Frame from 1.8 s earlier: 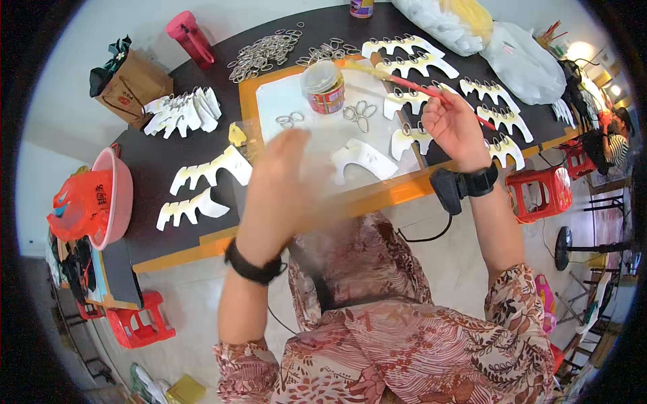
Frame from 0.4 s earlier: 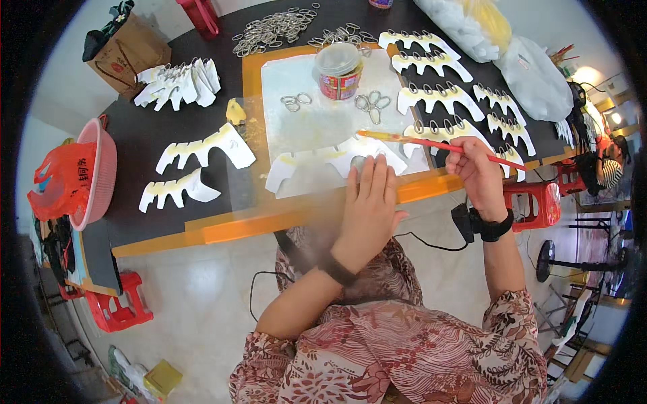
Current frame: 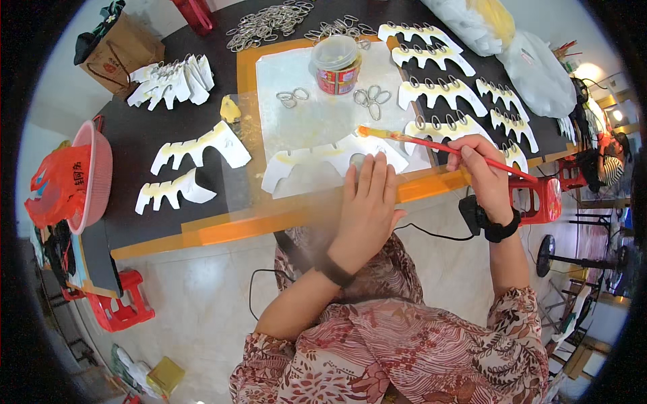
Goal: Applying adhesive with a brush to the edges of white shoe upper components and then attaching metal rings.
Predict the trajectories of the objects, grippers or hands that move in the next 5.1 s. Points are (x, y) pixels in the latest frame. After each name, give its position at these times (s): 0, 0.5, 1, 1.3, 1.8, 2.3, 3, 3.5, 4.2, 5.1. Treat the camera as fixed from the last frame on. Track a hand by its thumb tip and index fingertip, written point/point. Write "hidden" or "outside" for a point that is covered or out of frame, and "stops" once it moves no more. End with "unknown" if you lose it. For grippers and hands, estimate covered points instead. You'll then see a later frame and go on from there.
red-handled glue brush: (448, 148) (451, 149) (439, 148) (437, 147) (442, 144) (446, 149) (458, 147) (423, 157) (418, 160) (416, 163)
left hand: (401, 213)/(391, 169) (400, 218)/(391, 170) (398, 218)/(392, 169) (399, 218)/(392, 169) (398, 220)/(393, 169) (396, 221)/(391, 169) (396, 221)/(390, 170) (401, 222)/(393, 170) (375, 223)/(357, 178) (370, 224)/(351, 179)
right hand: (467, 148)/(453, 148) (474, 145)/(459, 148) (463, 141)/(446, 147) (461, 137)/(444, 145) (466, 136)/(450, 142) (470, 137)/(455, 145) (477, 140)/(462, 147) (438, 149)/(425, 154) (436, 167)/(427, 162) (434, 163)/(423, 167)

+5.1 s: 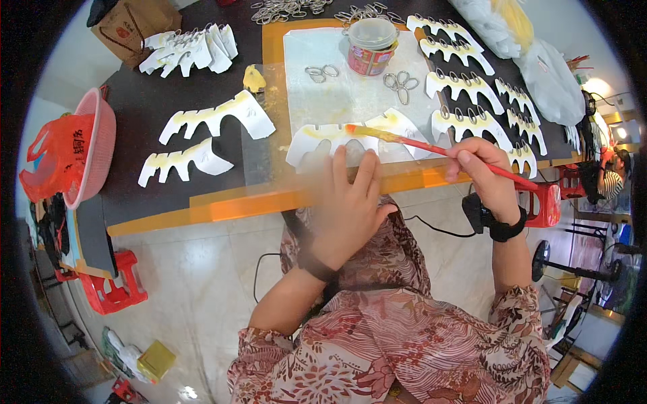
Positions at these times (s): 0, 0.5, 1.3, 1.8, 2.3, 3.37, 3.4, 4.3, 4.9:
red-handled glue brush: (444, 151) (459, 156) (444, 155) (429, 154) (424, 151) (409, 145) (412, 143) (426, 142) (434, 143)
left hand: (390, 209)/(376, 161) (389, 209)/(377, 161) (389, 210)/(376, 160) (384, 207)/(367, 159) (379, 210)/(363, 164) (374, 212)/(360, 169) stops
right hand: (461, 154)/(450, 156) (474, 156)/(465, 160) (457, 158)/(449, 160) (442, 164)/(437, 154) (437, 161)/(430, 155) (422, 146)/(414, 141) (426, 148)/(418, 143) (437, 150)/(429, 144) (439, 151)/(434, 145)

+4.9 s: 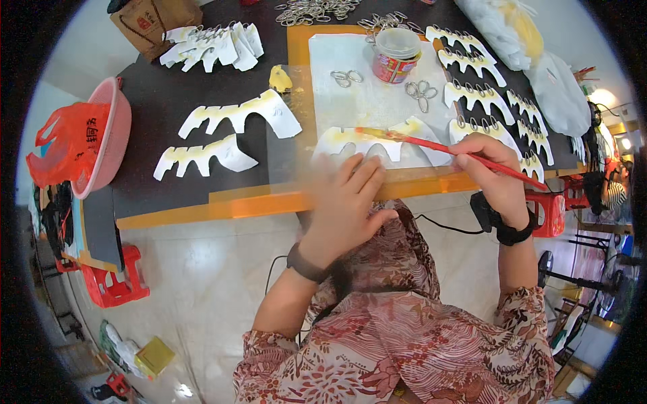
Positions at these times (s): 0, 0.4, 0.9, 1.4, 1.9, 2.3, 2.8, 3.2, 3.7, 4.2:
red-handled glue brush: (453, 150) (480, 134) (507, 119) (498, 83) (509, 69) (493, 84) (470, 94) (447, 138) (460, 147) (453, 154)
left hand: (392, 214)/(384, 170) (395, 212)/(383, 170) (389, 202)/(392, 158) (392, 66)/(372, 22) (384, 58)/(366, 28) (381, 81)/(375, 47) (374, 209)/(371, 174) (382, 214)/(373, 173) stops
right hand: (457, 159)/(453, 153) (501, 153)/(496, 144) (538, 127)/(523, 124) (508, 75)/(492, 77) (512, 58)/(498, 66) (516, 93)/(507, 93) (503, 110)/(493, 106) (473, 130)/(454, 135) (476, 136)/(459, 143) (462, 149)/(448, 151)

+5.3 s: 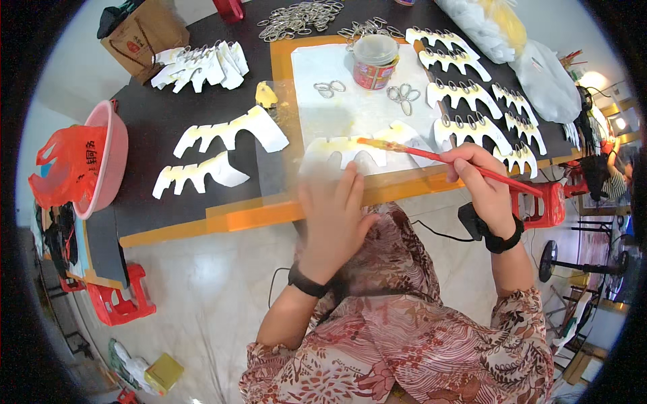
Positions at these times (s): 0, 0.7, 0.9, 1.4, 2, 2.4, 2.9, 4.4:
red-handled glue brush: (451, 161) (451, 164) (435, 167) (411, 162) (463, 168) (476, 163) (485, 101) (462, 75)
right hand: (458, 161)/(446, 160) (457, 162)/(443, 162) (439, 165)/(425, 164) (414, 163)/(401, 160) (471, 167)/(457, 167) (481, 170)/(472, 164) (497, 107)/(482, 97) (409, 60)/(399, 41)

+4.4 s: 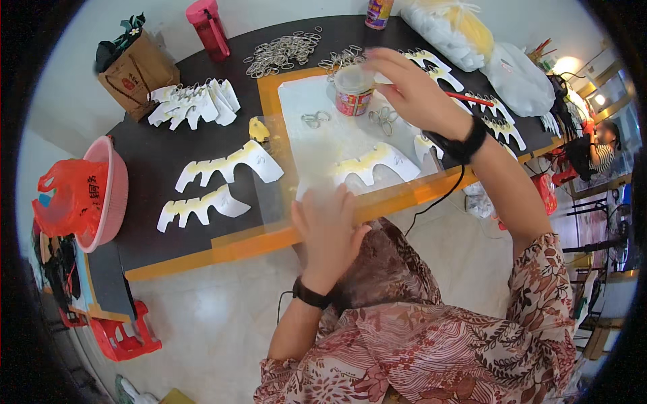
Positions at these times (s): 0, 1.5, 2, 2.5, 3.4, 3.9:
white shoe upper piece: (357, 166) (354, 169) (361, 179) (376, 173) (331, 197) (330, 198)
oval metal ring: (387, 128) (398, 174) (411, 179) (425, 178) (365, 171) (355, 178)
left hand: (364, 227)/(350, 196) (353, 229)/(344, 201) (342, 225)/(339, 202) (321, 190)/(311, 183) (392, 232)/(383, 200) (393, 229)/(381, 202)
right hand: (380, 87)/(370, 71) (398, 164)/(399, 163) (416, 171)/(416, 170) (430, 171)/(428, 168) (370, 162)/(367, 163) (352, 172)/(348, 173)

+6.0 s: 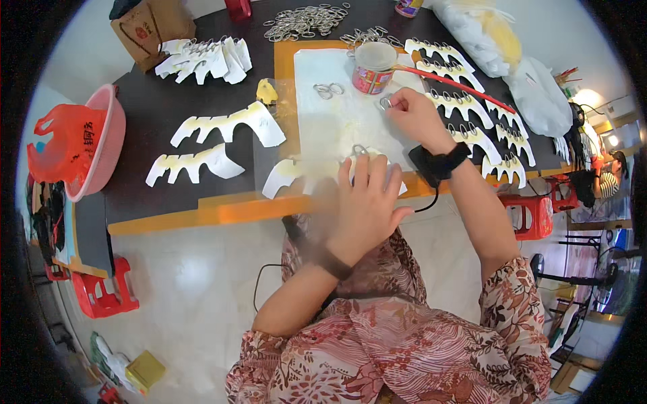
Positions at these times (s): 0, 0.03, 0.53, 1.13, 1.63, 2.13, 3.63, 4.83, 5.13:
oval metal ring: (386, 103) (387, 102) (355, 140) (368, 124) (344, 145) (341, 160) (339, 158) stops
oval metal ring: (337, 89) (337, 89) (337, 89) (337, 89) (337, 89) (337, 89) (337, 89) (337, 121) (317, 161)
left hand: (408, 210)/(396, 170) (408, 211)/(396, 171) (407, 216)/(395, 176) (392, 229)/(379, 195) (372, 221)/(356, 190) (374, 220)/(358, 188) (376, 208)/(350, 169) (337, 209)/(318, 187) (336, 209)/(318, 187)
right hand: (391, 112)/(393, 105) (391, 112)/(394, 106) (361, 144)/(366, 144) (368, 128)/(370, 131) (349, 142)/(341, 139) (341, 155)/(340, 154) (345, 153)/(340, 151) (352, 111)/(352, 110) (328, 150)/(322, 150)

